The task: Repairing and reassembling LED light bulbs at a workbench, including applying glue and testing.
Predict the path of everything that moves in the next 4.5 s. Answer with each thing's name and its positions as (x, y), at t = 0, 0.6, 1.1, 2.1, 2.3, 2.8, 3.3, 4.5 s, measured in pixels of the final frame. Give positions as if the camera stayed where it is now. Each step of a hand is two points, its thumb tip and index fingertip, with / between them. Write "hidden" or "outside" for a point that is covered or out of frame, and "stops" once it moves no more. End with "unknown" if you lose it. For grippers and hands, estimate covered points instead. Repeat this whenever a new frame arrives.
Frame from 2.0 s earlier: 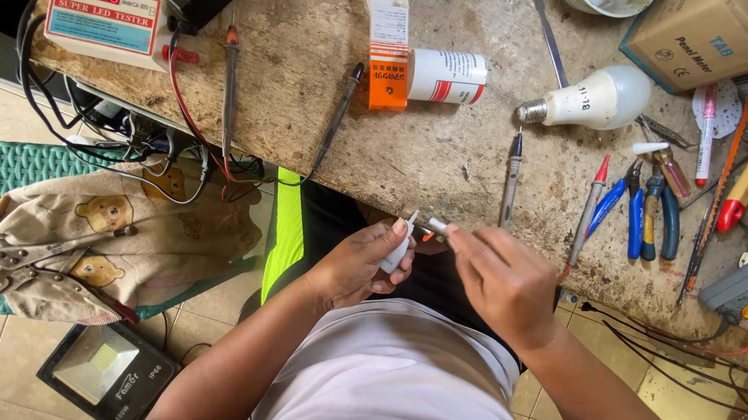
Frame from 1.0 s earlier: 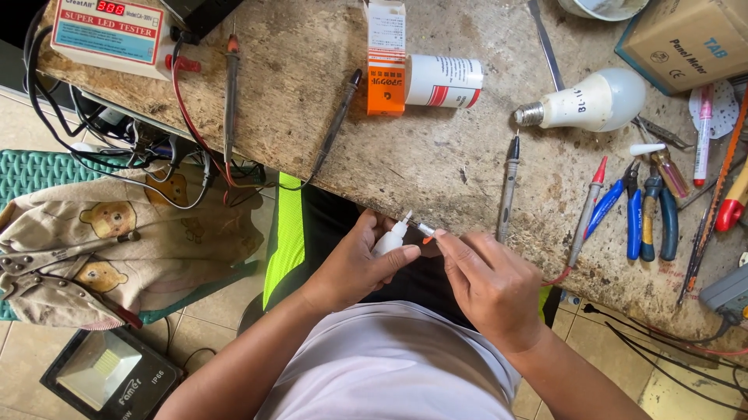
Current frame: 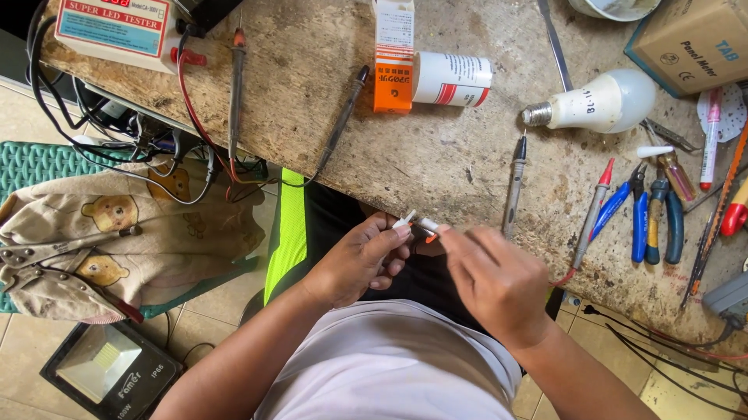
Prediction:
small white glue bottle: (394, 233) (393, 236) (396, 240) (487, 256) (483, 261) (498, 255) (616, 214) (704, 98)
white-handled craft knife: (435, 229) (473, 204) (595, 223) (652, 208) stops
left hand: (407, 227)/(405, 238) (404, 225)/(409, 243) (397, 237)/(419, 239) (479, 273)/(465, 257) (482, 264)/(484, 237) (464, 240)/(468, 226) (433, 195)/(443, 184) (593, 116)/(606, 73)
right hand: (462, 241)/(452, 230) (479, 226)/(473, 217) (584, 223)/(592, 216) (476, 277)/(474, 259) (477, 280)/(470, 263) (499, 276)/(495, 255) (617, 229)/(620, 210) (714, 96)/(694, 89)

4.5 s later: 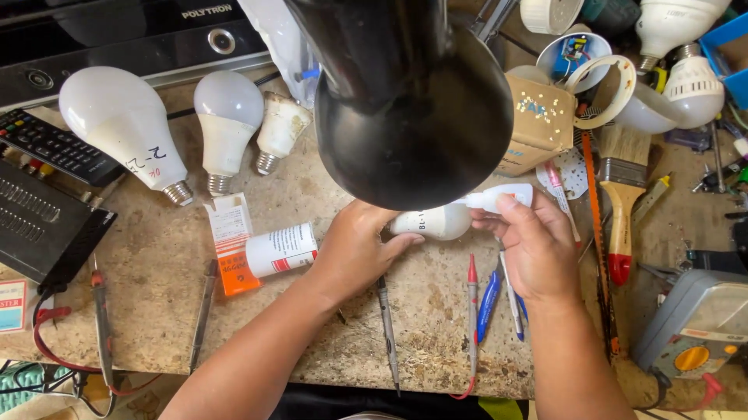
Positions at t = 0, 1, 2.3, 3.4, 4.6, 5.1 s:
small white glue bottle: (503, 198) hidden (512, 205) (513, 206) (518, 204) (511, 205)
white LED bulb with handwritten code: (429, 220) (426, 194) (444, 220) (444, 221) (445, 221) (443, 214)
left hand: (418, 239)/(415, 201) (413, 200)/(406, 166) (417, 204)/(401, 182) (416, 204)/(402, 184) (413, 206)/(401, 182) (409, 201)/(404, 193)
right hand: (506, 198)/(494, 191) (473, 148)/(466, 142) (508, 203)/(505, 196) (504, 205)/(503, 194) (512, 202)/(510, 192) (507, 203)/(503, 190)

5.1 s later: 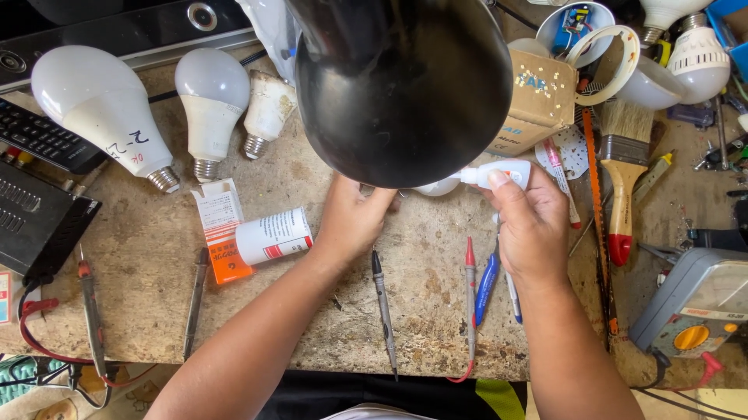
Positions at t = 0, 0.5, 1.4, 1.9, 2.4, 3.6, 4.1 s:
left hand: (398, 173)/(394, 167) (402, 171)/(395, 171) (394, 168)/(393, 170) (391, 168)/(392, 170) (391, 169)/(386, 179) (389, 169)/(384, 183) (383, 163)/(382, 179)
right hand: (496, 172)/(493, 160) (491, 178)/(487, 173) (489, 177)/(483, 175) (487, 174)/(483, 174) (490, 179)/(487, 175) (491, 183)/(486, 183) (496, 176)/(492, 171)

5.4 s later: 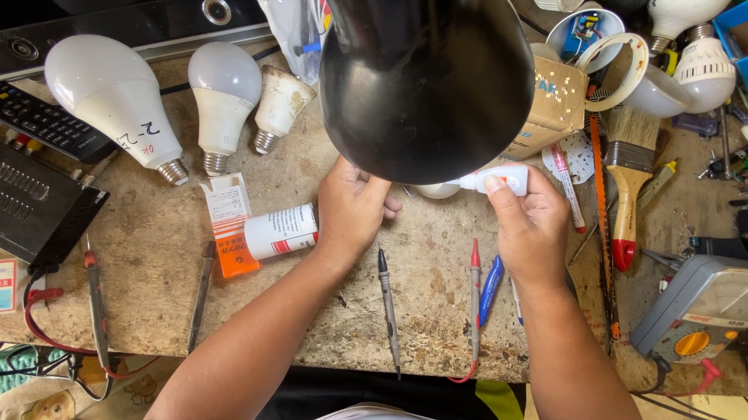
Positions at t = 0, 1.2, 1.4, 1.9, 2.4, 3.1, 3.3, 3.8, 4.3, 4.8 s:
small white glue bottle: (499, 180) (510, 175) (526, 173) (514, 172) (648, 151) (626, 160) (602, 167) (532, 200) (535, 203) (513, 203)
small white glue cap: (505, 221) (505, 221) (505, 221) (505, 221) (505, 221) (500, 182) (498, 168) (469, 154) (490, 168) (476, 174)
left hand: (388, 160)/(384, 172) (388, 157)/(385, 173) (391, 157)/(388, 182) (397, 165)/(373, 150) (309, 288)/(304, 278) (525, 221)/(520, 215) (502, 165)/(501, 166) (467, 153)/(469, 157) (495, 167)/(493, 154) (486, 171)/(488, 166)
right hand: (494, 181)/(491, 173) (504, 174)/(499, 166) (530, 178)/(526, 173) (512, 188)/(522, 165) (645, 165)/(640, 150) (621, 172)/(621, 152) (602, 186)/(601, 167) (530, 213)/(540, 194) (528, 212)/(544, 193) (509, 217)/(521, 199)

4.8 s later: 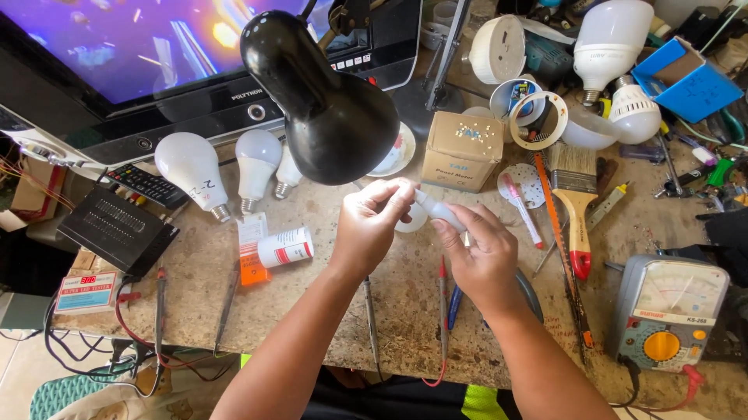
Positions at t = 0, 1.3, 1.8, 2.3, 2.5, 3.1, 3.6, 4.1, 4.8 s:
small white glue bottle: (439, 210) (390, 239) (399, 262) (176, 258) stops
small white glue cap: (414, 192) (352, 225) (363, 238) hidden hidden hidden hidden (162, 248) (162, 248)
left hand: (411, 186)/(418, 185) (355, 228)/(361, 221) (365, 246)/(369, 230) (146, 251)/(144, 246) (159, 250)/(153, 245) (166, 250)/(151, 244) (166, 235)/(131, 222) (332, 97)/(272, 32) (309, 75)/(288, 73)
right hand: (436, 220)/(443, 206) (393, 259)/(403, 237) (408, 255)/(388, 249) (421, 239)/(431, 198) (407, 242)/(416, 197) (417, 237)/(431, 195) (420, 229)/(436, 196) (431, 228)/(440, 201) (383, 135)/(341, 130)

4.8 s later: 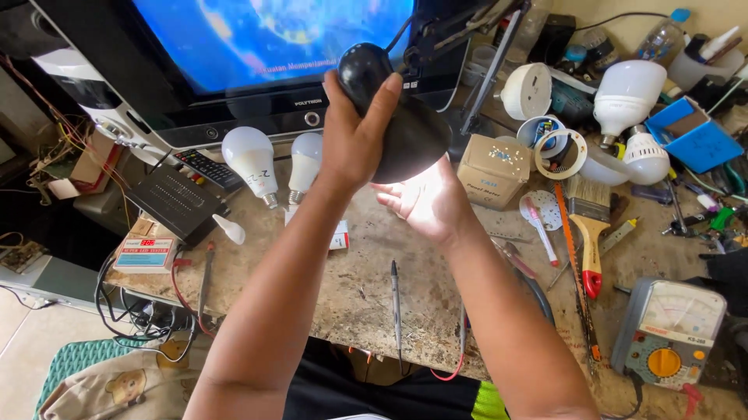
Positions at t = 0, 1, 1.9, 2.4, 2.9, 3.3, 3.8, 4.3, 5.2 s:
white LED bulb with cream body: hidden hidden hidden hidden (411, 204) (377, 254) (367, 249) (377, 249) (346, 241)
pink and white marker: (543, 234) (543, 234) (543, 234) (543, 234) (543, 234) (543, 234) (543, 234) (543, 234) (445, 317)
left hand: (394, 83)/(368, 82) (389, 93)/(364, 86) (391, 92)/(369, 85) (395, 93)/(370, 85) (303, 118)/(321, 114) (355, 259)/(358, 240) (364, 278)/(350, 267) (378, 280)/(357, 269) (385, 310)/(360, 267)
right hand: (431, 143)/(390, 138) (439, 141)/(409, 134) (404, 166)/(411, 117) (445, 140)/(414, 128) (404, 230)/(426, 185) (408, 234)/(392, 237) (414, 216)/(403, 248) (529, 321)/(532, 308) (478, 330)/(479, 317)

